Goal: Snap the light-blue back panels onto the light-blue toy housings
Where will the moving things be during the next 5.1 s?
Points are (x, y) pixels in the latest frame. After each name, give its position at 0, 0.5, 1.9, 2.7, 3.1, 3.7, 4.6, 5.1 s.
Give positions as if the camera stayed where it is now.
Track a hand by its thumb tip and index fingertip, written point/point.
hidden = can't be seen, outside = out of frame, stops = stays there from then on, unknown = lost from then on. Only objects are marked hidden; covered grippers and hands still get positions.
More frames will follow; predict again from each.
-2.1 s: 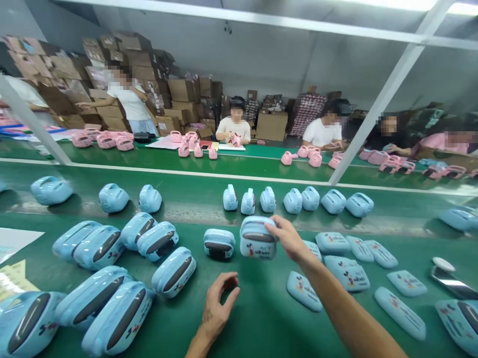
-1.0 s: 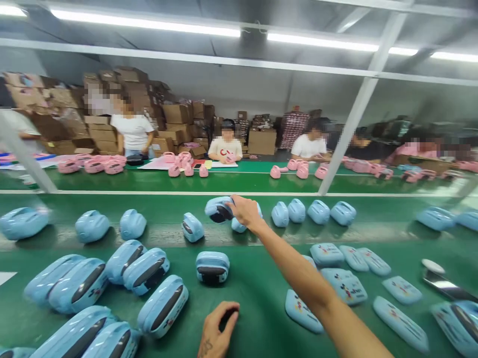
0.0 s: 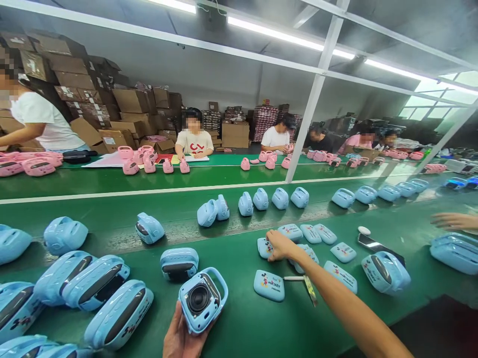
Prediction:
light-blue toy housing: (202, 299) (206, 295) (209, 309) (210, 317) (207, 299) (217, 307) (255, 222) (278, 215)
light-blue Mickey back panel: (265, 247) (262, 260) (208, 311) (216, 317) (209, 302) (215, 296) (251, 225) hidden
left hand: (177, 306)/(189, 290) (194, 296)/(192, 279) (203, 297)/(205, 285) (211, 303)/(203, 289) (202, 302)/(193, 286) (220, 327)/(214, 289) (208, 311)/(210, 300) (209, 314)/(212, 306)
right hand: (271, 262)/(266, 243) (257, 263)/(257, 253) outside/(206, 284) outside/(202, 299) (225, 302)/(226, 266) (226, 326)/(222, 285) (251, 212)/(255, 221) unknown

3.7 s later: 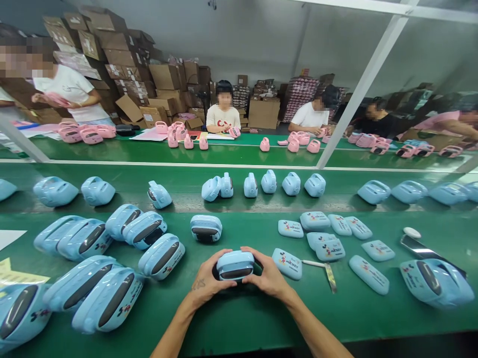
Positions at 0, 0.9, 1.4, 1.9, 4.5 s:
light-blue toy housing: (235, 266) (277, 200) (303, 197) (326, 193) hidden
light-blue Mickey back panel: (235, 257) (273, 202) hidden hidden hidden
left hand: (236, 281)/(232, 252) (227, 267)/(229, 259) (227, 269)/(230, 264) (226, 231)/(228, 227) (58, 292)/(69, 284)
right hand: (241, 282)/(240, 250) (274, 189)/(276, 199) unknown

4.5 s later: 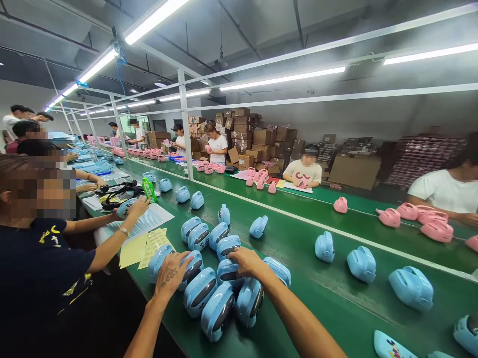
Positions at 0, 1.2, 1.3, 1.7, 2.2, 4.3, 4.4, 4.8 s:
light-blue toy housing: (361, 265) (361, 265) (361, 265) (361, 265) (361, 265) (323, 261) (315, 278) (302, 295)
light-blue Mickey back panel: (393, 347) (393, 347) (393, 347) (393, 347) (393, 347) (393, 347) (393, 347) (386, 332)
light-blue toy with black strip: (249, 301) (249, 301) (249, 301) (249, 301) (248, 324) (244, 301) stops
light-blue toy with black strip: (218, 310) (204, 310) (199, 307) (221, 287) stops
light-blue toy with black strip: (228, 270) (240, 255) stops
light-blue toy with black strip: (190, 268) (197, 276) (196, 275) (191, 262) stops
light-blue toy with black strip: (158, 263) (158, 263) (158, 263) (165, 262) (163, 257) (183, 248) stops
left hand: (191, 256)/(192, 255) (194, 268)/(195, 264) (196, 267)/(196, 264) (175, 263)/(170, 255) (160, 251)/(157, 256) (293, 327)/(289, 285) (301, 326)/(298, 280) (283, 295)/(282, 280)
right hand: (237, 275)/(226, 260) (210, 307)/(194, 298) (205, 304)/(190, 294) (247, 305)/(225, 280) (249, 334)/(243, 313) (318, 252)/(319, 244) (312, 268)/(313, 255) (383, 355)/(371, 308)

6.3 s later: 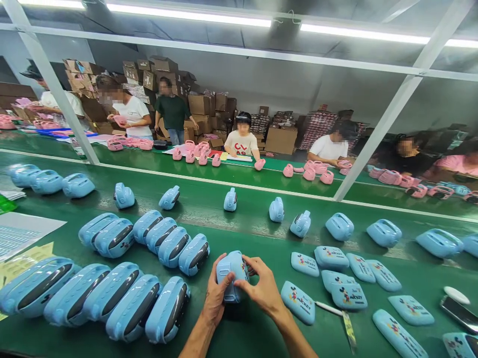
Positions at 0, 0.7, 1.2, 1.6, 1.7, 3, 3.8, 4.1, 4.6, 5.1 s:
light-blue toy housing: (232, 275) (234, 279) (237, 282) (238, 285) (239, 286) (238, 291) (254, 278) stops
light-blue Mickey back panel: (243, 272) (241, 279) (237, 283) (240, 284) (239, 286) (246, 292) (258, 268) stops
left hand: (233, 271)/(226, 256) (231, 271)/(229, 260) (230, 270)/(238, 269) (233, 274)/(239, 270) (230, 276)/(238, 270) (243, 278)/(237, 268) (247, 295)/(245, 262) (248, 297)/(245, 266) stops
right hand: (236, 282)/(239, 258) (232, 311)/(236, 261) (243, 303)/(240, 259) (243, 310)/(241, 263) (242, 319)/(244, 260) (240, 333)/(237, 272) (257, 298)/(261, 259) (255, 299)/(256, 265) (275, 262)/(253, 263) (274, 260)/(255, 261)

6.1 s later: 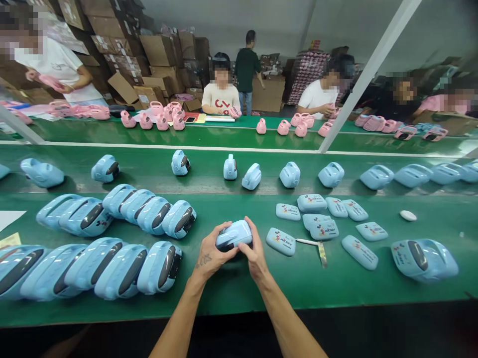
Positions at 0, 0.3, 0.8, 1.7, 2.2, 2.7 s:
light-blue toy housing: (234, 236) (234, 237) (235, 231) (242, 229) (240, 222) (251, 166)
light-blue Mickey back panel: (235, 230) (237, 231) (235, 225) (243, 220) (239, 211) (248, 168)
left hand: (236, 247)/(232, 225) (237, 247)/(235, 227) (242, 241)/(237, 220) (226, 214)/(238, 216) (219, 213)/(223, 208) (228, 243)/(232, 238)
right hand: (239, 244)/(245, 219) (238, 244)/(246, 221) (244, 223)/(240, 216) (264, 215)/(244, 217) (247, 208)/(245, 211) (251, 156)/(254, 154)

